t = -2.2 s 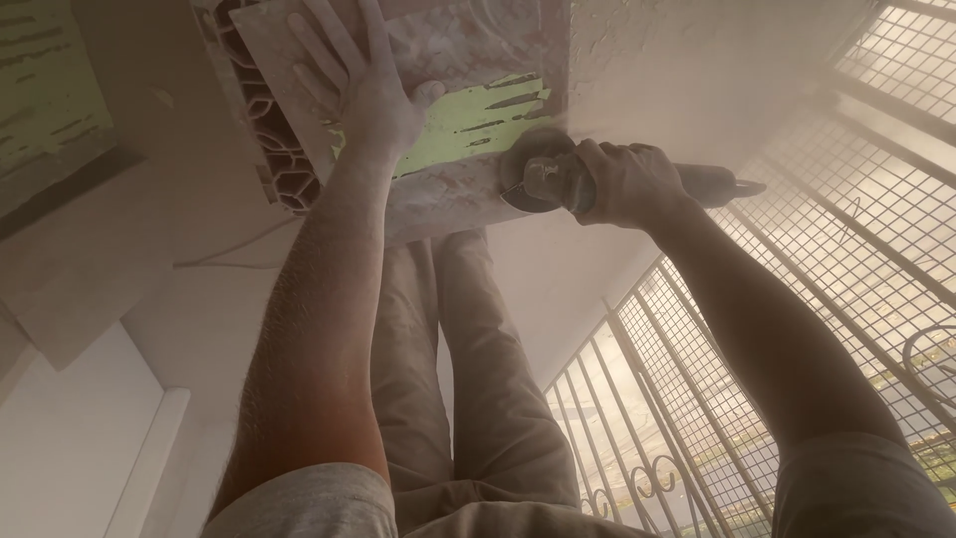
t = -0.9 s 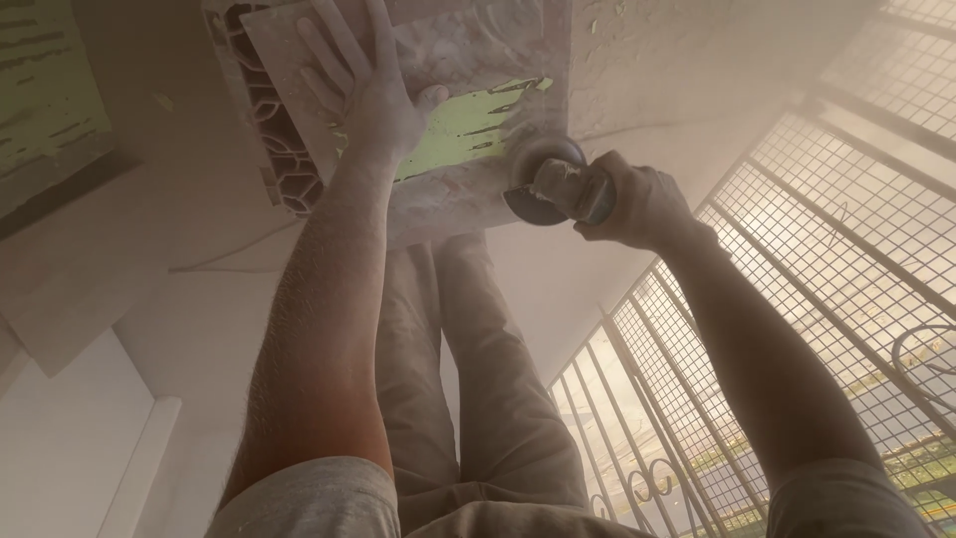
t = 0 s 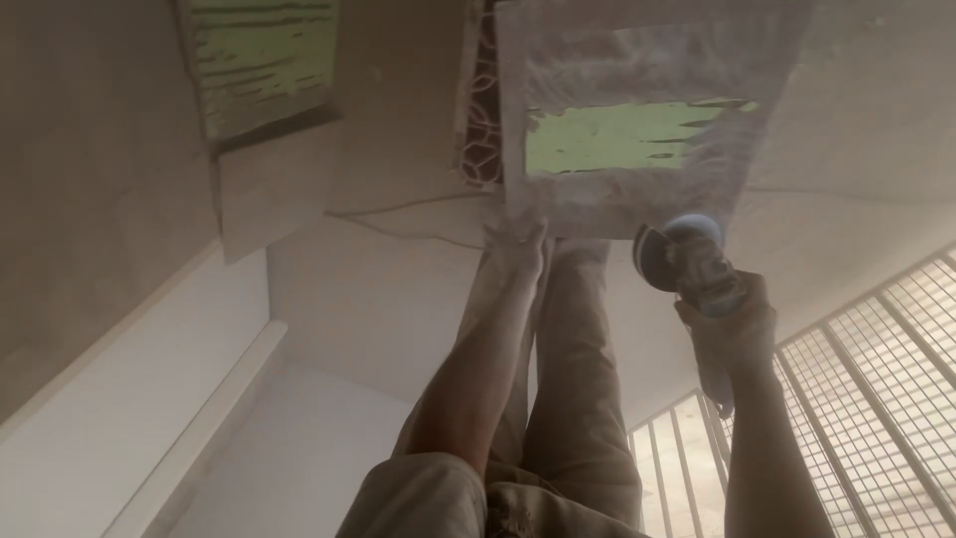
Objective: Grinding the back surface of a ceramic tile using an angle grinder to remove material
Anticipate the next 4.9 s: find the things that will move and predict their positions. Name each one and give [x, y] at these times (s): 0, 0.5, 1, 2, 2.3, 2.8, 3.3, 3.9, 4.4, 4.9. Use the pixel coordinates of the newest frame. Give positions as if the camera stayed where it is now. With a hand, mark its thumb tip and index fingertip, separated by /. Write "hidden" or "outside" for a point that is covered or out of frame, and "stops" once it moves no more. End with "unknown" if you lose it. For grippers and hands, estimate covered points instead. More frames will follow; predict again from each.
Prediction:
ceramic tile with green coating: [635, 120] [583, 142] [600, 127] [597, 131] [596, 131] [595, 133] [596, 131] stops
corded angle grinder: [708, 287] [684, 290] [661, 289] [647, 255] [647, 253] [649, 251] [650, 246] [652, 238] [653, 226] [654, 221]
left hand: [543, 213]/[517, 213] [475, 162]/[411, 156] [549, 91]/[520, 36] [556, 126]/[517, 49] [558, 126]/[520, 50] [555, 126]/[522, 59] [558, 126]/[521, 51] [558, 127]/[520, 49] stops
right hand: [682, 303]/[710, 286] [661, 314]/[691, 278] [644, 307]/[645, 250] [631, 276]/[627, 227] [630, 275]/[627, 224] [631, 276]/[625, 221] [631, 271]/[628, 213] [633, 264]/[631, 204] [635, 257]/[634, 195] [638, 251]/[640, 189]

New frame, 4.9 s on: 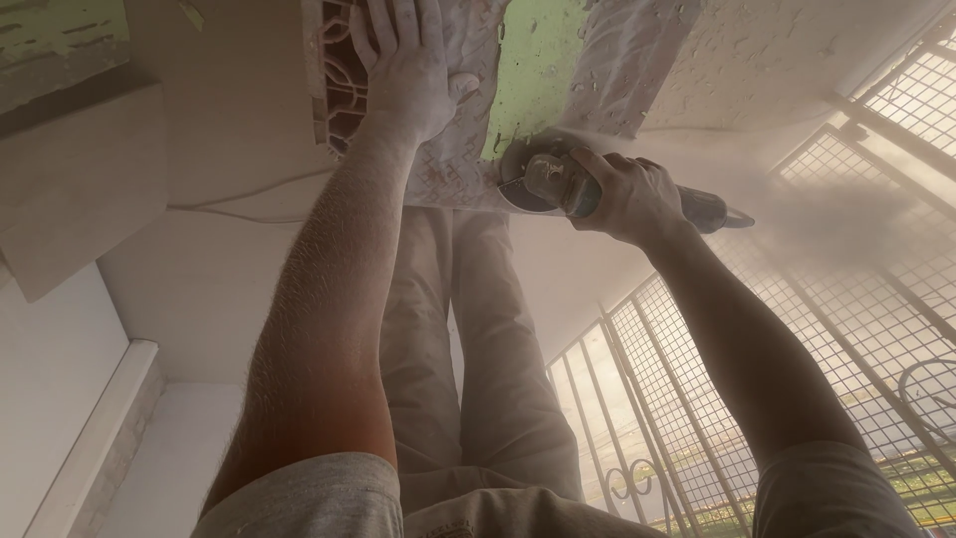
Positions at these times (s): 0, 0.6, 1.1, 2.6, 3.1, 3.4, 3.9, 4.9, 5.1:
corded angle grinder: [589, 185] [591, 175] [629, 154] [617, 147] [619, 137] [621, 130] [624, 124] [633, 106] [639, 100]
right hand: [574, 218]/[574, 151] [575, 206]/[573, 134] [614, 186]/[617, 115] [598, 180]/[592, 106] [602, 169]/[589, 85] [606, 166]/[600, 85] [609, 158]/[603, 72] [619, 143]/[610, 58] [623, 137]/[612, 52]

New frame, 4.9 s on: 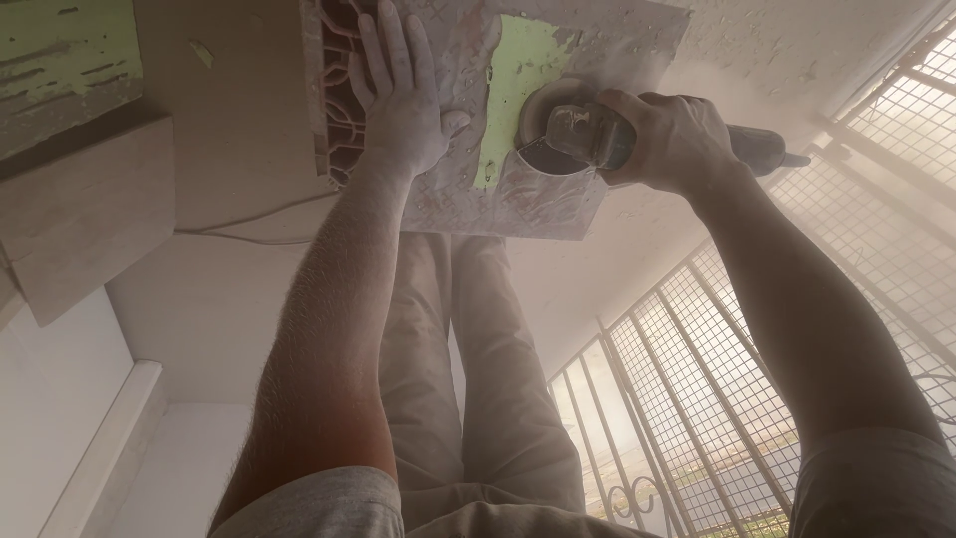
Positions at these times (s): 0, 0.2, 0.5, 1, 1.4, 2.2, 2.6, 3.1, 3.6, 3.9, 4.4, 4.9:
corded angle grinder: [617, 139] [622, 133] [623, 130] [626, 121] [628, 114] [634, 103] [636, 93] [622, 212] [520, 248] [516, 246] [509, 237] [508, 226]
left hand: [473, 114]/[412, 19] [474, 112]/[411, 20] [472, 113]/[411, 19] [474, 113]/[411, 22] [474, 112]/[409, 20] [472, 113]/[410, 21] [469, 113]/[407, 20] [474, 113]/[410, 17] [426, 162]/[423, 36] [423, 158]/[424, 34] stops
right hand: [604, 173]/[594, 95] [608, 167]/[596, 89] [610, 165]/[598, 84] [619, 156]/[602, 80] [614, 146]/[603, 67] [621, 140]/[606, 52] [624, 128]/[610, 44] [606, 245]/[635, 188] [513, 270]/[506, 215] [507, 265]/[505, 212] [501, 261]/[504, 204] [501, 245]/[501, 178]

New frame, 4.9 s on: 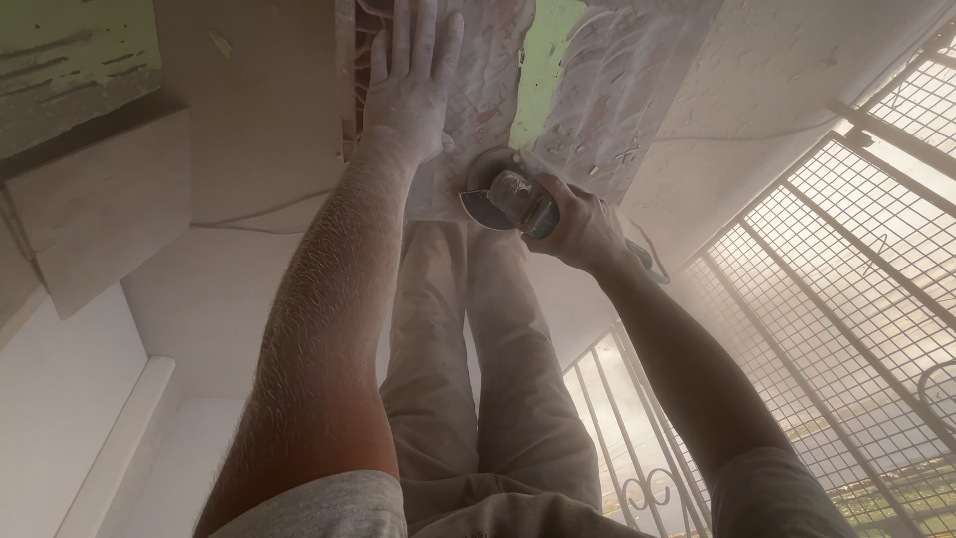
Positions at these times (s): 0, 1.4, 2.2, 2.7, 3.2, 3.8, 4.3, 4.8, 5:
corded angle grinder: [538, 212] [553, 178] [560, 158] [564, 146] [589, 122] [573, 135] [569, 117] [579, 103] [583, 96]
right hand: [530, 232]/[532, 164] [541, 206]/[547, 137] [548, 189]/[557, 119] [551, 176]/[561, 104] [570, 153]/[592, 84] [561, 168]/[570, 96] [554, 151]/[568, 79] [559, 140]/[578, 63] [560, 135]/[579, 58]

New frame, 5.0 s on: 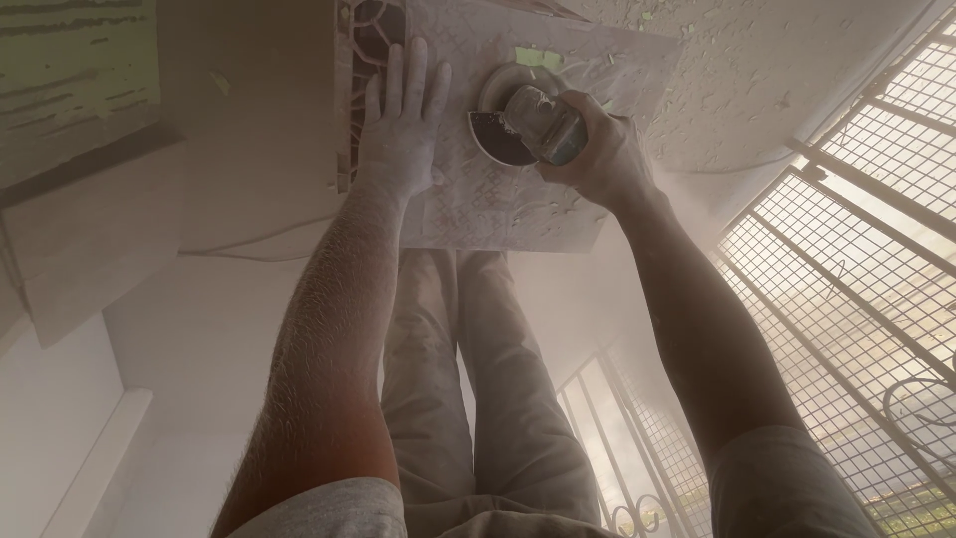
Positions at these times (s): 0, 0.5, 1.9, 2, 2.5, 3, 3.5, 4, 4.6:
ceramic tile with green coating: [524, 126] [521, 129] [528, 126] [529, 128] [524, 132] [528, 122] [531, 125] [531, 131] [521, 158]
corded angle grinder: [560, 134] [574, 115] [571, 219] [579, 202] [603, 123] [582, 165] [609, 170] [605, 206] [562, 313]
left hand: [440, 180]/[444, 64] [438, 179]/[443, 63] [439, 176]/[444, 61] [440, 177]/[443, 61] [438, 176]/[444, 59] [442, 178]/[447, 59] [445, 176]/[447, 60] [445, 176]/[444, 60] [450, 173]/[426, 106]
right hand: [540, 169]/[556, 101] [554, 143]/[581, 79] [565, 243]/[553, 184] [570, 229]/[556, 166] [583, 161]/[596, 89] [572, 204]/[566, 134] [594, 206]/[600, 142] [593, 235]/[596, 177] [559, 333]/[555, 284]

